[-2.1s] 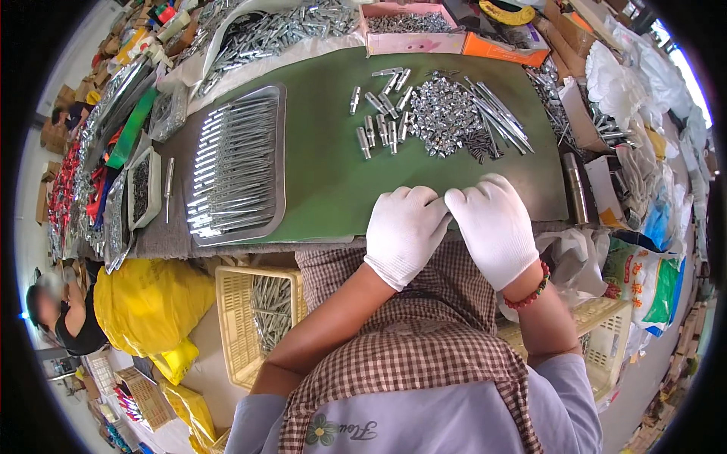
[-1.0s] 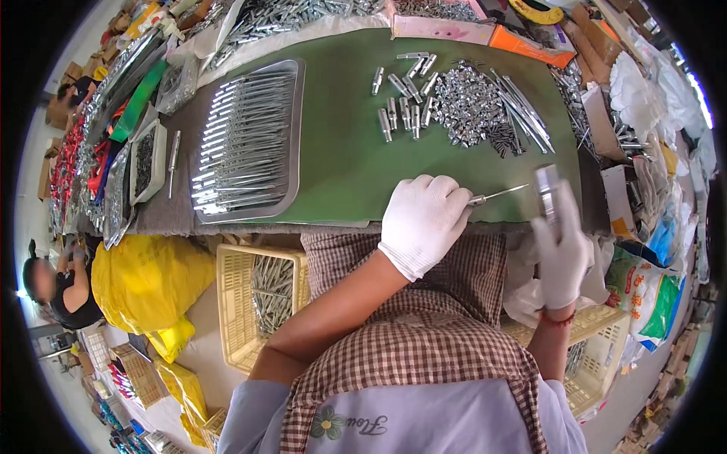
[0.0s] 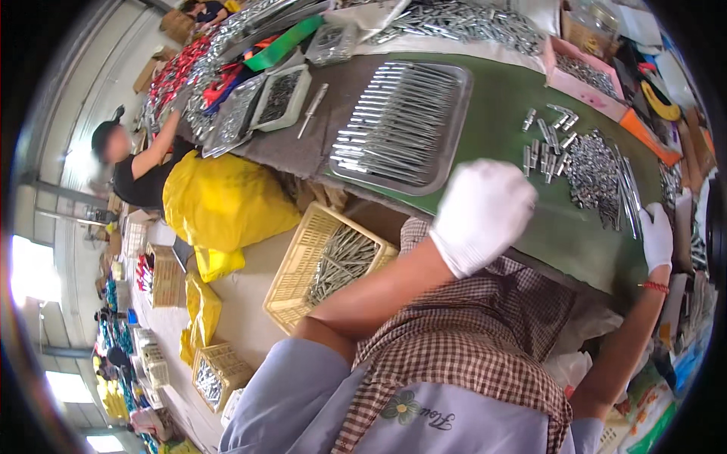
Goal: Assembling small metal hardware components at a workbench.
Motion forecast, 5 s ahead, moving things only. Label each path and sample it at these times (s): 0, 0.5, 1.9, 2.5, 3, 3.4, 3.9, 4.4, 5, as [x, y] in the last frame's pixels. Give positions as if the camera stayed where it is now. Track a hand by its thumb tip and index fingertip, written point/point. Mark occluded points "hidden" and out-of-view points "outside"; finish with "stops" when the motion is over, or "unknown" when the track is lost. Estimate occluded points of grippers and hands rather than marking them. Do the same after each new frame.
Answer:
thick steel cylinder hammer: hidden hidden [662, 283] [662, 283] [662, 283] [662, 283] [662, 283] [660, 278] [601, 287]
metal rod with sleeve fitted: [478, 180] [369, 122] hidden hidden hidden hidden hidden hidden hidden
thin metal rod: hidden [651, 194] [579, 260] [587, 257] [582, 258] [572, 257] [581, 257] [590, 257] [582, 259]
left hand: [518, 207]/[517, 201] [361, 122]/[366, 121] [551, 259]/[559, 250] [554, 258]/[557, 250] [555, 260]/[557, 252] [555, 261]/[554, 249] [553, 262]/[550, 251] [556, 256]/[560, 250] [552, 259]/[559, 252]
right hand: [644, 211]/[648, 211] [656, 208]/[656, 208] [588, 265]/[589, 258] [606, 220]/[608, 216] [599, 219]/[602, 220] [575, 258]/[572, 251] [571, 263]/[574, 263] [652, 286]/[668, 273] [576, 304]/[612, 270]

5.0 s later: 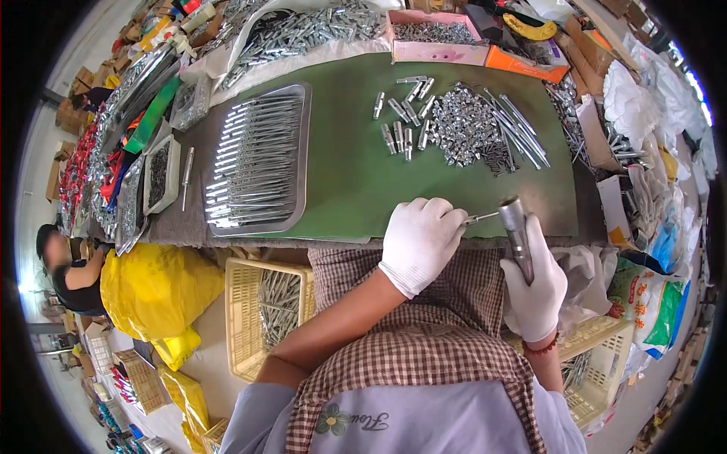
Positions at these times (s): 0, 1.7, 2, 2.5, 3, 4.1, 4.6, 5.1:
thick steel cylinder hammer: [517, 236] [597, 210] stops
thin metal rod: [488, 216] [242, 165] hidden hidden hidden hidden hidden hidden
thin metal rod: hidden [540, 140] [566, 149] [519, 178] [496, 208] [488, 219] [503, 216] [486, 216]
short metal sleeve: [389, 138] [389, 138] [389, 138] [389, 138] hidden [474, 219] stops
left hand: [456, 229]/[460, 219] [230, 167]/[231, 161] [190, 156]/[204, 142] [223, 146]/[215, 133] [388, 144]/[382, 142] [458, 231]/[466, 214] stops
right hand: [500, 261]/[522, 215] [552, 146]/[558, 145] [589, 149]/[590, 139] [527, 192]/[526, 181] [503, 214]/[501, 205] [495, 220]/[493, 213] [521, 175]/[522, 172] [489, 217]/[484, 208]

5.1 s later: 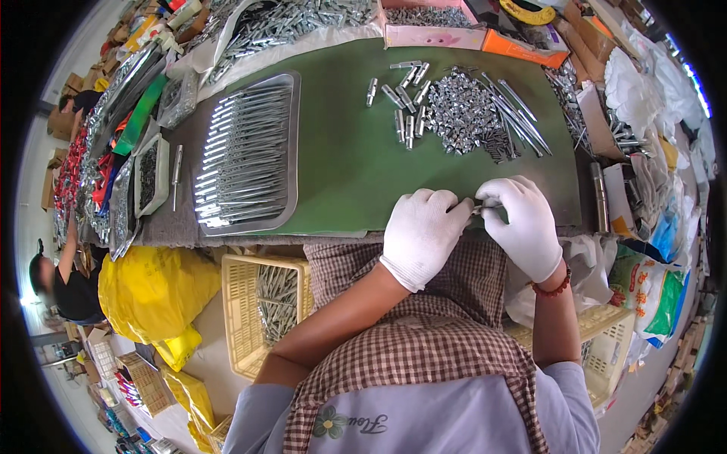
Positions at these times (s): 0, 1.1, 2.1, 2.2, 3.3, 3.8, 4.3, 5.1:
thick steel cylinder hammer: [600, 197] [589, 186] hidden hidden [591, 194] stops
thin metal rod: [486, 205] [505, 207] [226, 145] [228, 142] hidden hidden hidden hidden
thin metal rod: hidden hidden [525, 113] [524, 118] [496, 196] [489, 206] [498, 205] [480, 209]
short metal sleeve: [371, 92] [371, 92] [371, 92] [371, 92] [454, 167] [466, 210] stops
left hand: [460, 222]/[466, 205] [474, 220]/[474, 206] [218, 152]/[219, 147] [216, 153]/[217, 148] [431, 175]/[438, 167] [450, 218]/[458, 207] stops
right hand: [490, 207]/[485, 198] [586, 195]/[597, 172] [543, 123]/[544, 118] [540, 129]/[542, 123] [509, 200]/[510, 193] [505, 206]/[504, 201] [529, 147]/[531, 143] [483, 208]/[478, 197]

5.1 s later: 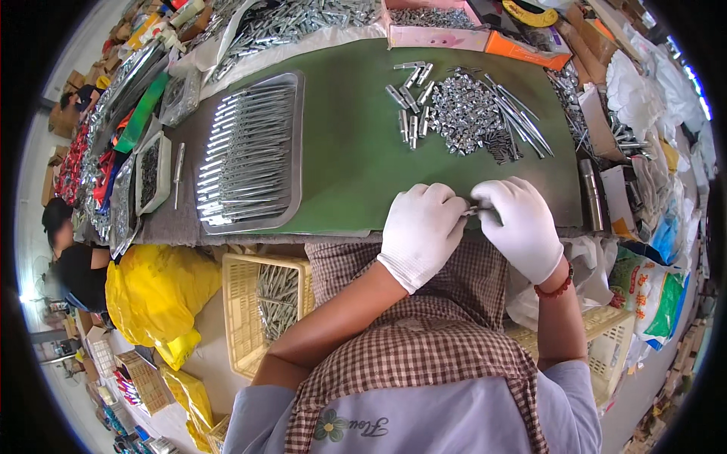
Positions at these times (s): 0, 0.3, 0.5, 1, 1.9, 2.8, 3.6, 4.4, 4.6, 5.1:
thick steel cylinder hammer: [592, 195] [592, 195] [592, 195] [561, 201] hidden [595, 194] stops
thin metal rod: [483, 209] [488, 208] [491, 207] [500, 205] [498, 213] hidden hidden hidden hidden hidden
thin metal rod: hidden hidden hidden hidden hidden hidden [510, 181] [508, 181] [502, 187] [501, 205]
short metal sleeve: hidden hidden hidden hidden hidden hidden hidden [385, 112] [374, 104] [478, 207]
left hand: [457, 221]/[459, 211] [455, 221]/[456, 210] [457, 220]/[460, 209] [457, 219]/[461, 208] [465, 218]/[462, 210] [270, 142]/[272, 136] [367, 135]/[360, 125] [366, 120]/[357, 109] [366, 111]/[364, 108] [462, 217]/[469, 203]
right hand: [486, 208]/[481, 197] [476, 213]/[475, 205] [489, 219]/[484, 201] [551, 221]/[569, 183] [538, 108]/[537, 102] [535, 185]/[530, 176] [528, 192]/[523, 181] [526, 193]/[520, 182] [522, 201]/[517, 189] [517, 208]/[517, 203]

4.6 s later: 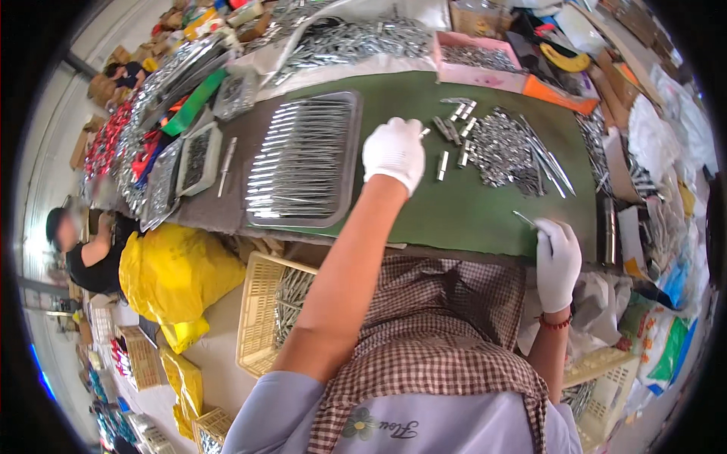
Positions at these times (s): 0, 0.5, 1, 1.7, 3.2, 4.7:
thin metal rod: [528, 221] [525, 237] [523, 239] [524, 239] hidden [522, 241]
short metal sleeve: [424, 133] [505, 236] [506, 240] [505, 241] hidden [494, 239]
left hand: [416, 138]/[415, 135] [490, 244]/[497, 232] [494, 246]/[500, 238] [495, 249]/[498, 239] [496, 247]/[491, 240] [485, 239]/[484, 233]
right hand: [545, 236]/[541, 224] [539, 242]/[540, 237] [535, 239]/[536, 233] [535, 212]/[537, 209] [510, 249]/[508, 238] [576, 177]/[580, 174]

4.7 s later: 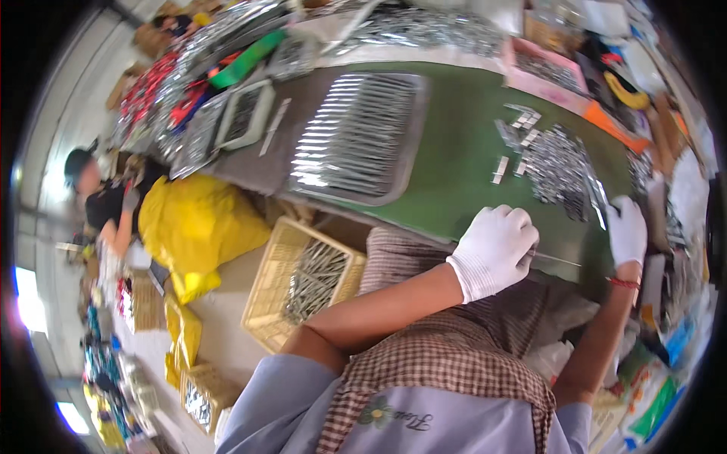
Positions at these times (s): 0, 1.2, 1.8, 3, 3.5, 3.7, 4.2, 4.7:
thick steel cylinder hammer: [636, 272] [636, 272] [636, 272] [636, 272] [636, 272] [636, 272] [638, 269] [550, 273]
thin metal rod: hidden [562, 256] [552, 256] [556, 256] [544, 254] [550, 255] [564, 256] [569, 249]
short metal sleeve: [500, 170] [500, 170] [535, 248] stops
left hand: [522, 250]/[523, 244] [422, 137]/[419, 133] [513, 245]/[522, 238] [525, 258]/[528, 250] stops
right hand: [614, 207]/[618, 205] [578, 268]/[575, 256] [566, 266]/[567, 260] [574, 225]/[576, 223] [549, 254]/[548, 248] [541, 258]/[541, 251] [633, 279]/[648, 261] [540, 303]/[562, 260]

